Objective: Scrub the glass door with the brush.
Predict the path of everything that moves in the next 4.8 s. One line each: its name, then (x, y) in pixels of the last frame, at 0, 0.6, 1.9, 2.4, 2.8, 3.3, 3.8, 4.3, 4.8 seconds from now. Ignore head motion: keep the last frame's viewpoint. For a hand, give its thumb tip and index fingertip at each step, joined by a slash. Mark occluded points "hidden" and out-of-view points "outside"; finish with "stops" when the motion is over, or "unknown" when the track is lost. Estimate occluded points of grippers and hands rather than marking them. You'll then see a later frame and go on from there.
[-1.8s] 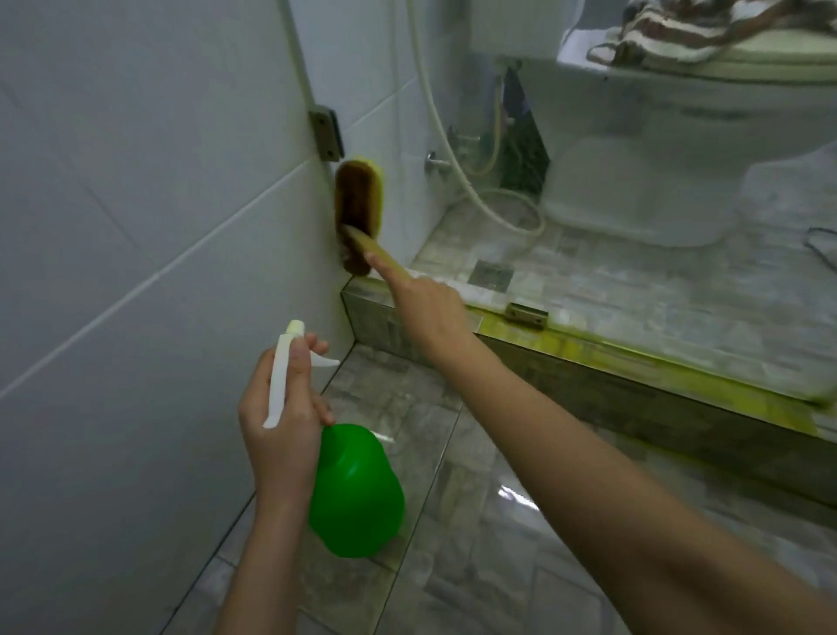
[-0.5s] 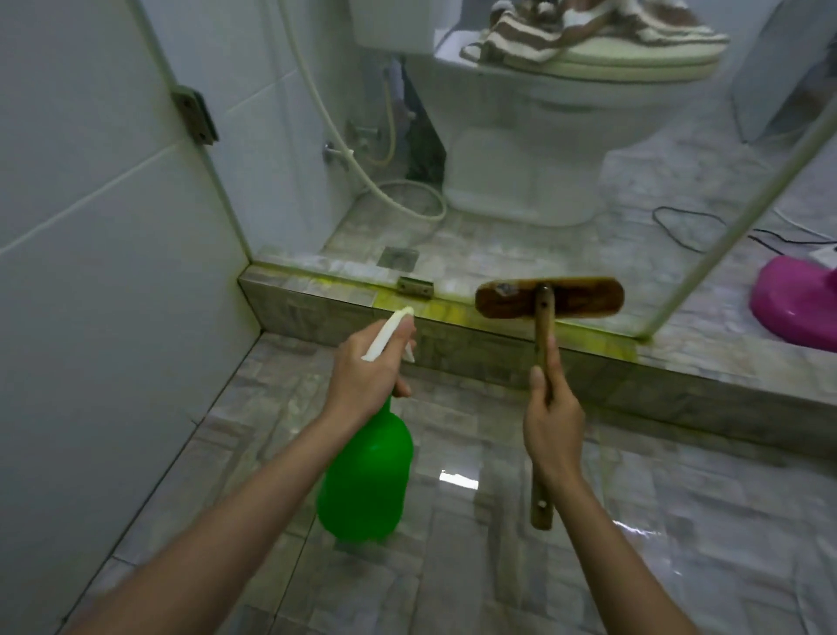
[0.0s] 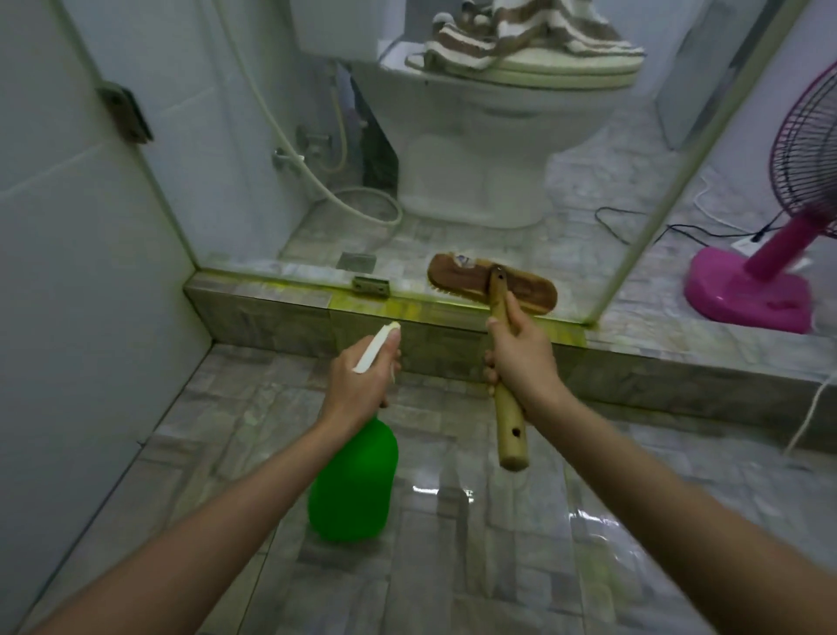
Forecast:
green spray bottle with white trigger: (358, 463) (406, 478) (355, 455) (318, 453) (304, 444) (311, 461) (327, 456) (349, 460) (325, 468)
wooden scrub brush with yellow bristles: (498, 309) (558, 299) (510, 328) (472, 330) (500, 334) (509, 335) (562, 343) (606, 346) (553, 343)
left hand: (393, 330)/(398, 363) (443, 345)/(440, 385) (362, 318)/(374, 354) (324, 321)/(342, 339) (308, 323)/(327, 331) (324, 335)/(341, 336) (341, 334)/(358, 336) (365, 337)/(384, 348) (342, 340)/(362, 347)
right hand: (493, 321)/(509, 287) (547, 311)/(566, 277) (501, 350)/(518, 310) (457, 331)/(438, 355) (487, 336)/(477, 363) (500, 331)/(493, 358) (551, 341)/(544, 366) (595, 344)/(596, 369) (542, 343)/(534, 370)

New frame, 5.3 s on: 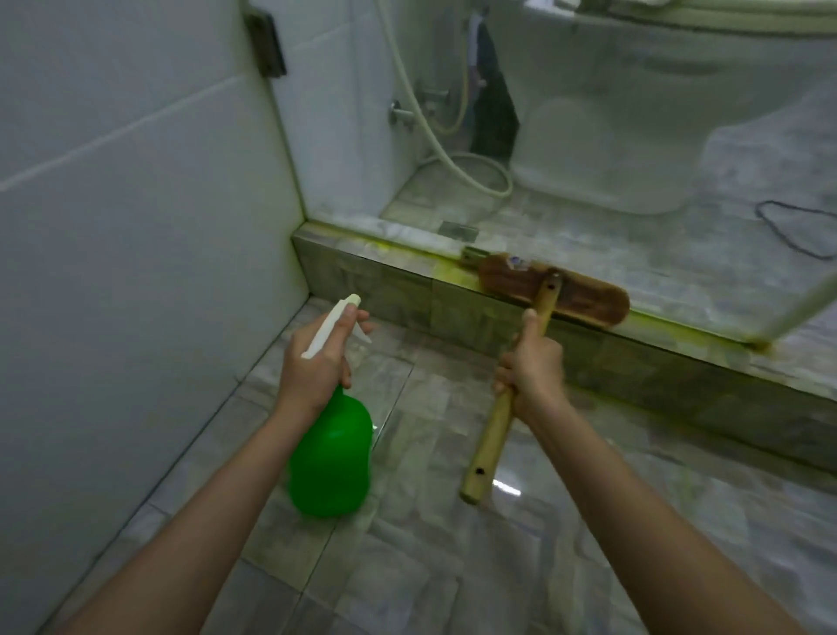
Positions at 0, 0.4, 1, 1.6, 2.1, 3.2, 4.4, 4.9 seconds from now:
green spray bottle with white trigger: (333, 437) (311, 421) (259, 418) (223, 423) (213, 438) (335, 452) (407, 443) (442, 439)
wooden scrub brush with yellow bristles: (541, 313) (525, 304) (441, 283) (369, 257) (355, 255) (536, 307) (658, 298) (712, 325)
left hand: (348, 300)/(370, 313) (316, 288)/(337, 299) (252, 288)/(276, 294) (205, 300)/(230, 307) (198, 307)/(224, 317) (359, 309)/(379, 323) (428, 289)/(458, 301) (465, 287)/(487, 313)
right hand: (528, 311)/(510, 339) (508, 310)/(492, 344) (432, 286)/(414, 320) (355, 258)/(335, 288) (344, 259)/(327, 284) (528, 307)/(514, 340) (638, 312)/(628, 353) (692, 341)/(676, 379)

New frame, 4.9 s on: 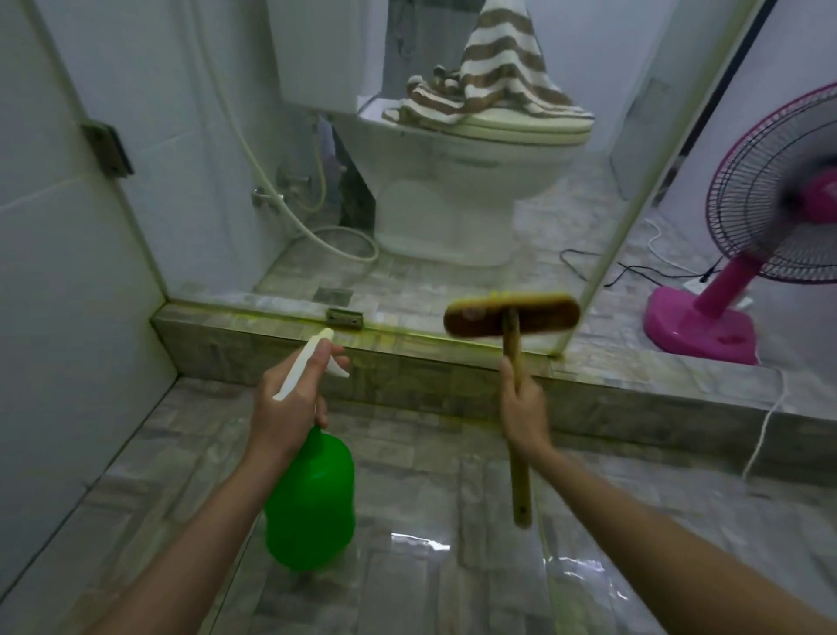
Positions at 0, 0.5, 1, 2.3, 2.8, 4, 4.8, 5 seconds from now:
green spray bottle with white trigger: (313, 481) (336, 480) (332, 468) (190, 15) hidden hidden hidden hidden
wooden scrub brush with yellow bristles: (513, 344) (546, 348) (553, 318) (460, 33) outside hidden hidden hidden
left hand: (318, 342)/(342, 361) (344, 342)/(366, 358) (334, 328)/(357, 341) outside unknown
right hand: (503, 358)/(500, 389) (538, 363)/(529, 393) (544, 334)/(534, 365) (435, 48)/(427, 118) outside unknown

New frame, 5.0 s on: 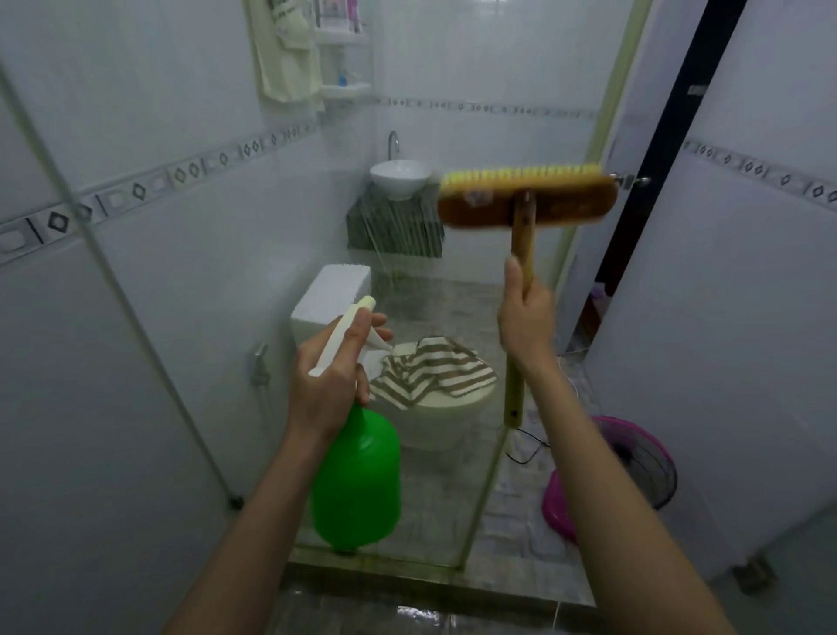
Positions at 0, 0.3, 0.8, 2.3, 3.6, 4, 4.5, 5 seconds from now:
green spray bottle with white trigger: (357, 458) (359, 445) (285, 448) (272, 408) (236, 447) (229, 451) (180, 497) (233, 543)
wooden scrub brush with yellow bristles: (523, 236) (508, 287) (465, 310) (486, 183) (421, 278) (293, 189) (201, 231) (270, 280)
left hand: (357, 310)/(381, 324) (362, 298)/(393, 304) (263, 283)/(302, 288) (263, 241)/(305, 252) (203, 287)/(241, 298) (171, 317)/(206, 312) (79, 382)/(120, 367) (156, 436)/(185, 414)
right hand: (507, 261)/(503, 301) (494, 306)/(487, 345) (452, 327)/(441, 358) (469, 201)/(456, 246) (414, 299)/(416, 326) (296, 222)/(309, 251) (205, 257)/(227, 283) (271, 309)/(282, 332)

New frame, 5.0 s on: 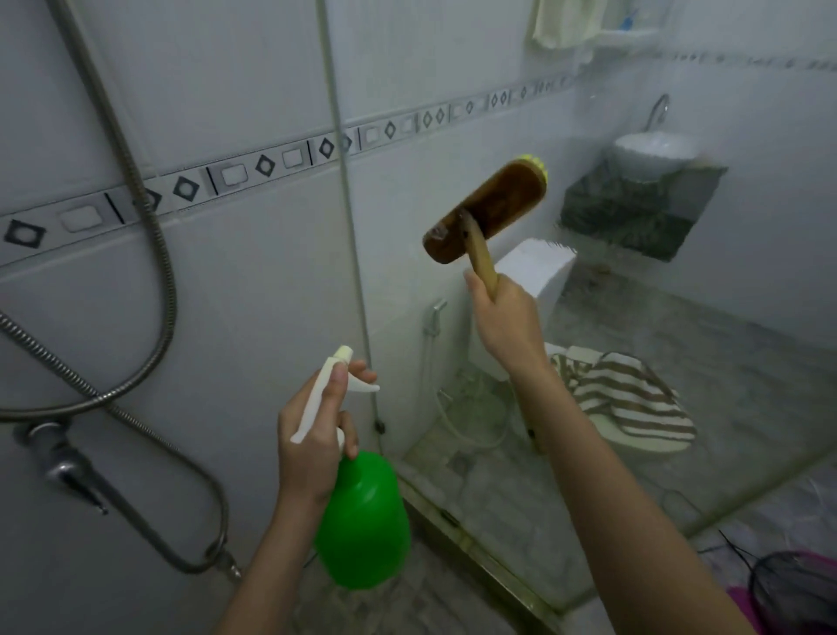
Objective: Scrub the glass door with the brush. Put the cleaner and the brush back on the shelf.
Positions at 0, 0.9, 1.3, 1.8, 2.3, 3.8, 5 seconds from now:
green spray bottle with white trigger: (361, 499) outside outside outside (486, 611) hidden hidden
wooden scrub brush with yellow bristles: (477, 242) (616, 374) (623, 408) (521, 409) (453, 355) hidden hidden
left hand: (334, 365)/(361, 354) (500, 575)/(548, 580) outside/(569, 613) (475, 515)/(480, 495) (421, 505)/(425, 485) unknown
right hand: (468, 274)/(469, 302) (608, 399)/(606, 429) (616, 434)/(610, 461) (513, 431)/(523, 453) (445, 375)/(453, 396) unknown

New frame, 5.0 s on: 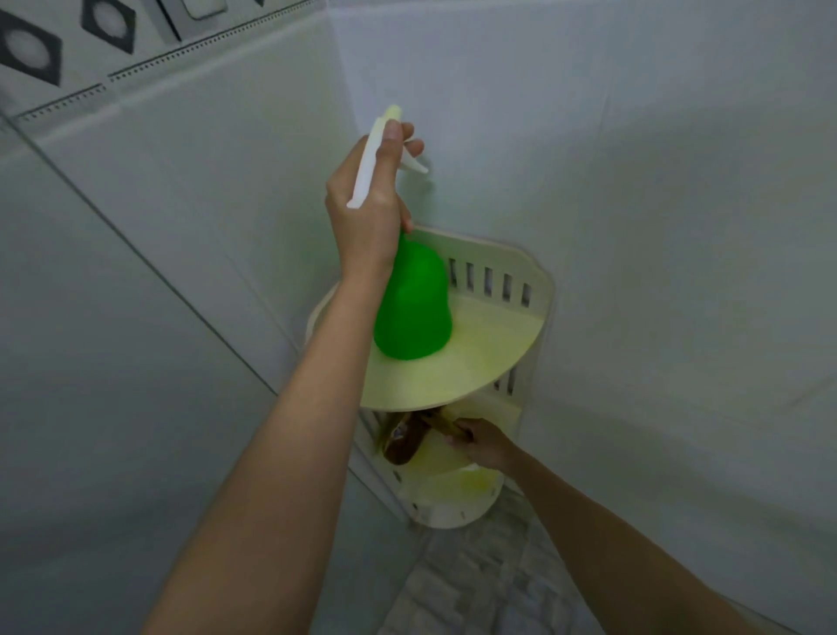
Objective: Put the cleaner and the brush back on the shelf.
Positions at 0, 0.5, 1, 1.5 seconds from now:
left hand: (384, 131)/(407, 130) (408, 191)/(391, 186) (416, 229)/(391, 212) (414, 233)/(384, 205)
right hand: (444, 436)/(451, 443) (463, 431)/(464, 410) (479, 437)/(466, 417) (479, 432)/(466, 404)

